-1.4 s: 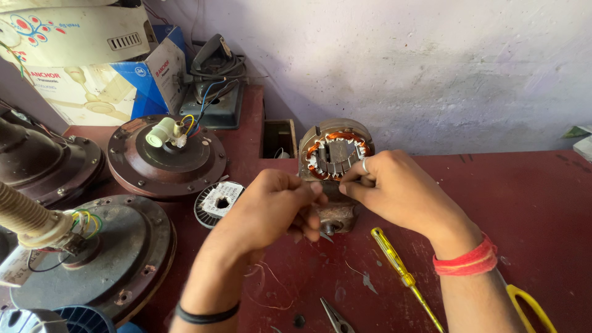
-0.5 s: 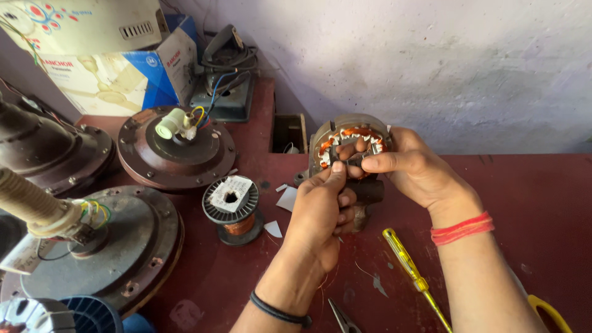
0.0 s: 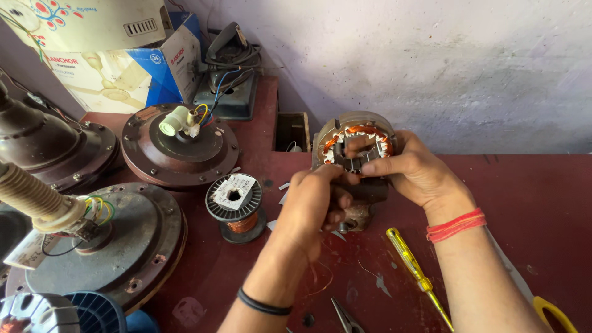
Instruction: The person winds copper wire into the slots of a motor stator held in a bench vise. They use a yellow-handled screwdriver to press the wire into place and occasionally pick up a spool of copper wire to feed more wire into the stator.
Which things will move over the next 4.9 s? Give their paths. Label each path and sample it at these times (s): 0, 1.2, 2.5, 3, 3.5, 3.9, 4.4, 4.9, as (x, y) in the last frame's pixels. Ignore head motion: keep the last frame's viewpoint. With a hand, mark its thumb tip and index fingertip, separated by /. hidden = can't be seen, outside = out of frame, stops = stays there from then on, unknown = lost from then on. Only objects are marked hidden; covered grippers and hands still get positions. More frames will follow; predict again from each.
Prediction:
thin copper wire strand: (346, 177) (342, 189) (343, 187) (344, 188) (340, 234) (346, 232) stops
left hand: (333, 166)/(353, 183) (345, 195)/(341, 225) (345, 195)/(336, 205) (349, 200)/(338, 209) (351, 180)/(333, 141) (352, 180)/(341, 149) stops
right hand: (367, 170)/(357, 149) (357, 185)/(346, 158) (366, 177)/(359, 162) (361, 177)/(356, 158) (363, 180)/(349, 153) (364, 182)/(352, 152) (366, 178)/(359, 162) (365, 171)/(357, 154)

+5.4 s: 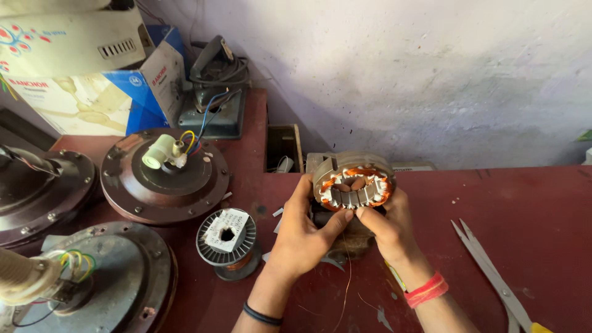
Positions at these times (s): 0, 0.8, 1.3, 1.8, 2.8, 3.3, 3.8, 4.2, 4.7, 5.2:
thin copper wire strand: (350, 264) (360, 273) (345, 267) (343, 306) (350, 290) (351, 269) (359, 229) (352, 232) (353, 243) (356, 244)
left hand: (350, 213)/(336, 185) (366, 217)/(355, 177) (365, 220)/(354, 188) (364, 219)/(351, 189) (351, 305)/(339, 284) (347, 279)/(351, 305) (350, 221)/(365, 251) (340, 215)/(363, 237) (341, 228)/(366, 242) (345, 228)/(368, 255)
right hand: (362, 208)/(352, 189) (379, 211)/(389, 189) (351, 278)/(343, 279) outside (358, 276)/(349, 254) (364, 262)/(361, 244) (380, 226)/(386, 211) (397, 220)/(358, 191) (379, 225)/(356, 196) (368, 233)/(349, 203)

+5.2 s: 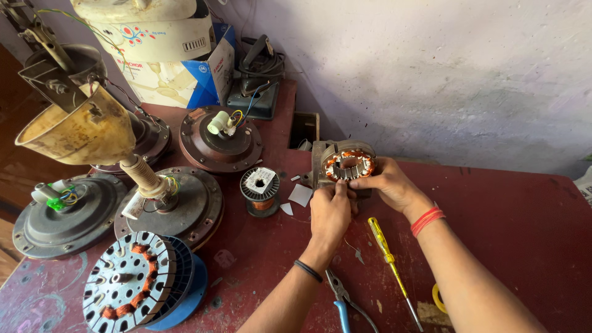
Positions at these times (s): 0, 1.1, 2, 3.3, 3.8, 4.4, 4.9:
yellow-handled screwdriver: (388, 258) (388, 258) (388, 258) (386, 252) (428, 201) (392, 188) (401, 226)
thin copper wire strand: (347, 192) (348, 191) (341, 201) (331, 229) stops
left hand: (340, 180)/(353, 199) (345, 180)/(356, 199) (339, 191)/(350, 213) (348, 183)/(346, 161) (348, 185)/(345, 163) stops
right hand: (354, 185)/(347, 167) (358, 183)/(349, 164) (351, 185)/(346, 165) (382, 266)/(394, 263) (397, 198)/(404, 197) (369, 183)/(378, 186) (378, 208)/(386, 211)

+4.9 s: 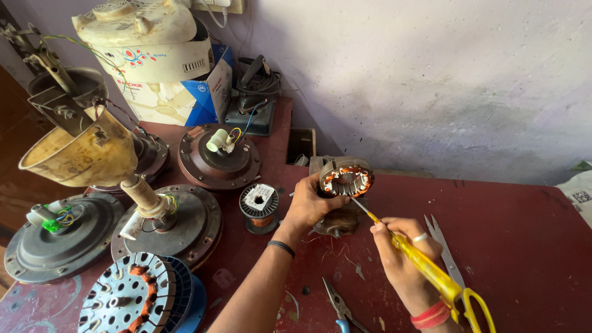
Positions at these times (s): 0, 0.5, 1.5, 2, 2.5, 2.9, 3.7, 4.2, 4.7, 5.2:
yellow-handled screwdriver: (402, 244) (384, 248) (371, 248) (368, 241) (365, 242) (466, 211) (389, 106) (341, 115) (339, 116) (348, 115)
right hand: (378, 225)/(386, 228) (368, 229)/(372, 222) (359, 234)/(361, 227) (357, 229)/(359, 220) (356, 228)/(358, 223) (443, 187)/(444, 182) (377, 124)/(372, 138) (335, 140)/(338, 150) (333, 140)/(339, 149) (342, 139)/(348, 148)

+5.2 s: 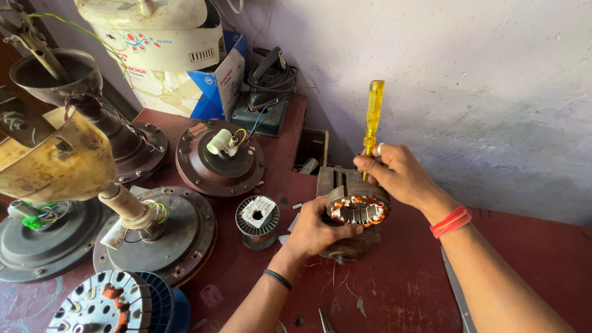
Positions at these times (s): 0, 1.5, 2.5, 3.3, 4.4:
yellow-handled screwdriver: (370, 141) (471, 192) (450, 258) (402, 287) hidden
thin copper wire strand: (334, 273) (334, 273) (334, 273) (329, 251) (344, 240)
left hand: (361, 232)/(354, 213) (358, 236)/(356, 211) (358, 242)/(355, 216) (330, 270)/(331, 238) (339, 279)/(342, 294)
right hand: (358, 162)/(365, 171) (444, 184)/(444, 191) (403, 237)/(400, 238) (398, 294)/(413, 293) (365, 247)/(360, 244)

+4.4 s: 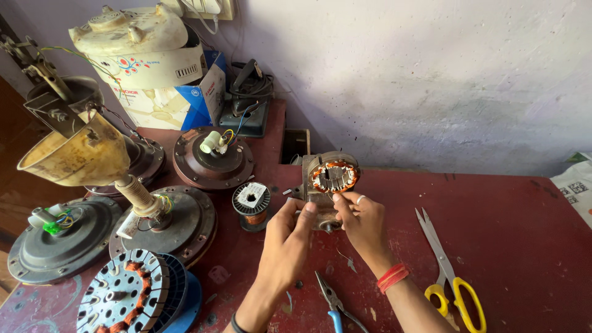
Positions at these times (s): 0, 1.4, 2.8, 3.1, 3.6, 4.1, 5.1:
thin copper wire strand: (325, 203) (327, 197) (319, 211) (317, 213) (314, 213) (325, 204) (324, 222)
left hand: (313, 208)/(319, 224) (321, 187)/(325, 204) (321, 205)/(326, 218) (320, 208)/(326, 219) (318, 213)/(323, 227) (323, 196)/(297, 169) (334, 193)/(332, 178)
right hand: (335, 195)/(333, 197) (332, 192)/(326, 176) (333, 197)/(325, 175) (334, 196)/(325, 175) (332, 195)/(326, 176) (333, 195)/(327, 176) (364, 252)/(375, 253)

